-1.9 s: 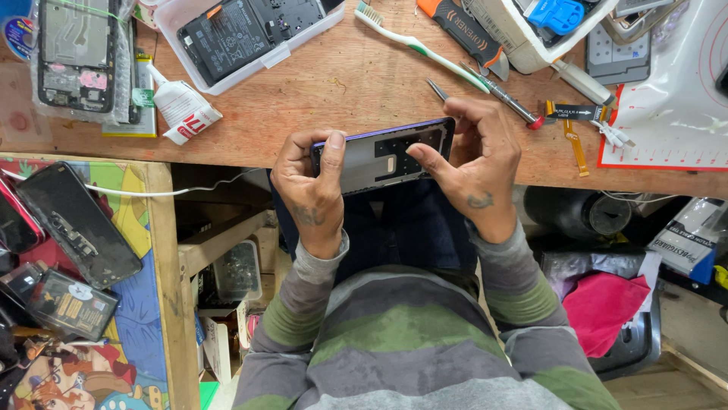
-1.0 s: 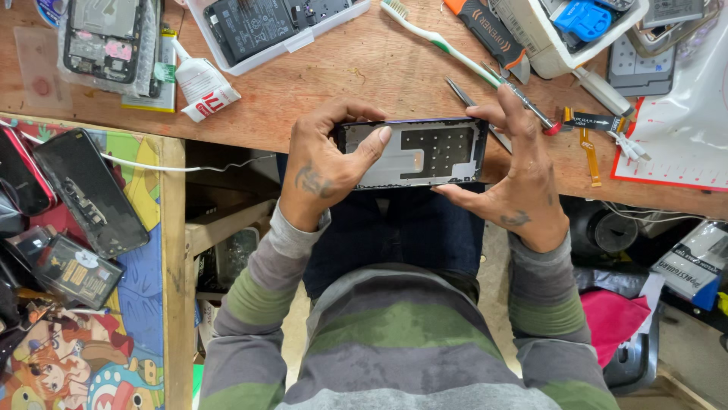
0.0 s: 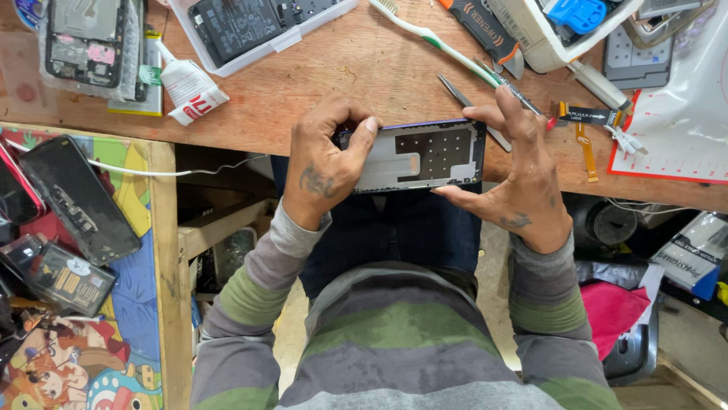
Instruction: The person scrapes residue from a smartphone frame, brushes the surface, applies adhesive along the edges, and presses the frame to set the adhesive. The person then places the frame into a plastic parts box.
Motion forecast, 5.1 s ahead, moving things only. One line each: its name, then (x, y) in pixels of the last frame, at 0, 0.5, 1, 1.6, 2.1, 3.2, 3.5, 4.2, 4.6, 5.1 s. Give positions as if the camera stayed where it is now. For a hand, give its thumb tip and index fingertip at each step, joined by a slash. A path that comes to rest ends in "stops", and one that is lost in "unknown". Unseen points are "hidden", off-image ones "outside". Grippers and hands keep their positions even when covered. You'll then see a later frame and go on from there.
smartphone frame with silver and black plate: (412, 156) (426, 185) (452, 208) (457, 228) (458, 239) (475, 231) (491, 208) (471, 178) (436, 155) (392, 135)
left hand: (376, 122)/(370, 125) (395, 153)/(385, 158) (407, 181)/(403, 187) (430, 179)/(417, 173) (438, 173)/(440, 146) (406, 144)/(400, 157) (423, 180)/(425, 191) (439, 194)/(448, 192) (407, 173)/(420, 168) (368, 155)/(383, 151)
right hand: (436, 189)/(506, 89) (451, 219)/(524, 80) (503, 215)/(501, 84) (516, 215)/(463, 126) (515, 219)/(456, 141) (537, 184)/(457, 137) (568, 167)/(490, 109) (567, 141)/(467, 107) (535, 123)/(506, 147) (494, 129)/(481, 134)

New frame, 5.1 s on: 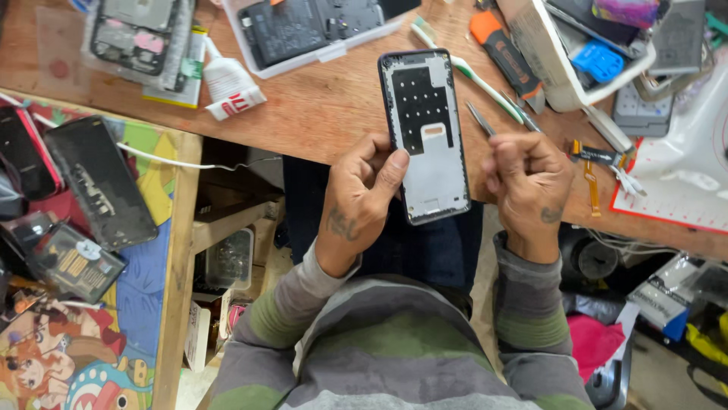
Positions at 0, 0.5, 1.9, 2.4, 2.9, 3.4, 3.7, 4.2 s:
smartphone frame with silver and black plate: (424, 137) (432, 94) (308, 17) (307, 17) (315, 9) stops
translucent plastic parts box with hinged lid: (313, 27) (313, 27) (313, 27) (313, 27) (313, 27) outside (286, 3) outside
left hand: (403, 151)/(414, 151) (413, 144)/(407, 117) (269, 123)/(248, 86) (271, 120)/(247, 85) (259, 115)/(221, 72) (263, 114)/(220, 71) (268, 114)/(226, 71) outside
right hand: (511, 143)/(496, 148) (408, 148)/(442, 50) (307, 53)/outside (298, 51)/outside outside outside outside outside

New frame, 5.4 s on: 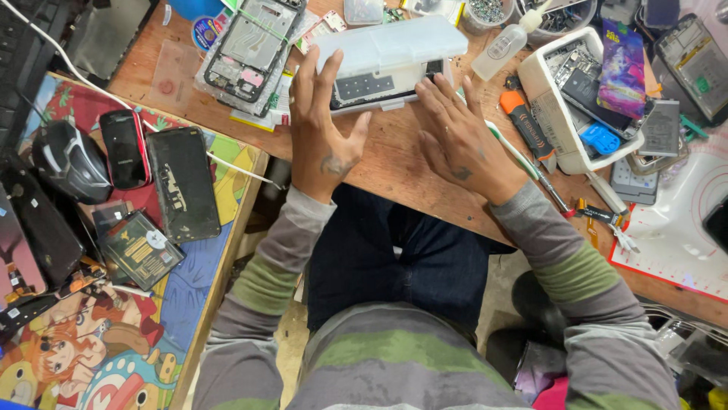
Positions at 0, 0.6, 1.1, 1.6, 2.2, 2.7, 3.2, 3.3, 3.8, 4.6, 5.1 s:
translucent plastic parts box with hinged lid: (384, 68) (383, 71) (381, 74) (384, 83) (383, 81) (380, 81) (384, 80) (393, 84) (433, 134) (466, 176) (520, 219)
left hand: (368, 113)/(338, 53) (350, 115)/(339, 88) (344, 111)/(335, 92) (347, 118)/(339, 107) (348, 122)/(339, 107) (348, 124)/(340, 108) (343, 125)/(334, 106) (343, 124)/(333, 115) (344, 133)/(342, 137) (421, 145)/(412, 132) (478, 200)/(469, 163)
right hand: (427, 136)/(422, 88) (462, 94)/(474, 61) (448, 117)/(469, 60) (446, 138)/(452, 99) (414, 135)/(434, 98) (386, 125)/(400, 42) (394, 125)/(397, 48) (400, 125)/(407, 49) (434, 179)/(481, 108) (463, 228)/(519, 173) (508, 279)/(588, 228)

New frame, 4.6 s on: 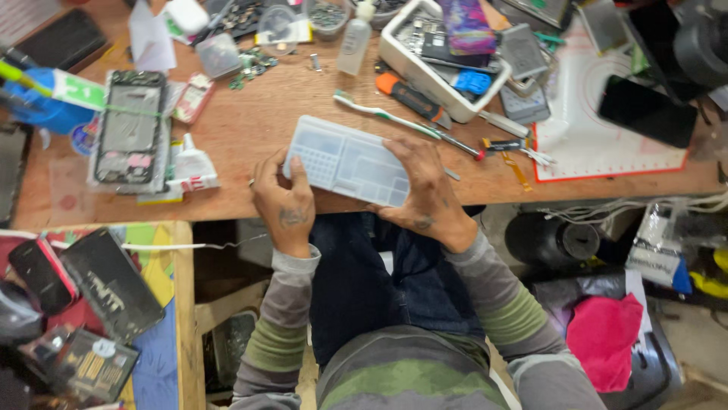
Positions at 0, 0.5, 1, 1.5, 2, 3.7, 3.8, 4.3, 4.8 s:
translucent plastic parts box with hinged lid: (351, 163) (406, 179) (401, 188) (400, 199) (708, 241) hidden hidden hidden hidden
left hand: (297, 156)/(287, 148) (352, 180)/(336, 152) (377, 199)/(364, 179) (396, 217)/(380, 197) (338, 179)/(339, 176) (322, 162)/(317, 166) (333, 162)/(328, 167) (220, 148)/(209, 147) (149, 136)/(75, 119)
right hand: (373, 209)/(386, 140) (422, 237)/(451, 159) (409, 246)/(451, 179) (402, 260)/(443, 184) (682, 299)/outside (658, 158)/(670, 155) (589, 162)/(599, 158) (335, 182)/(333, 167) (339, 180)/(337, 172)

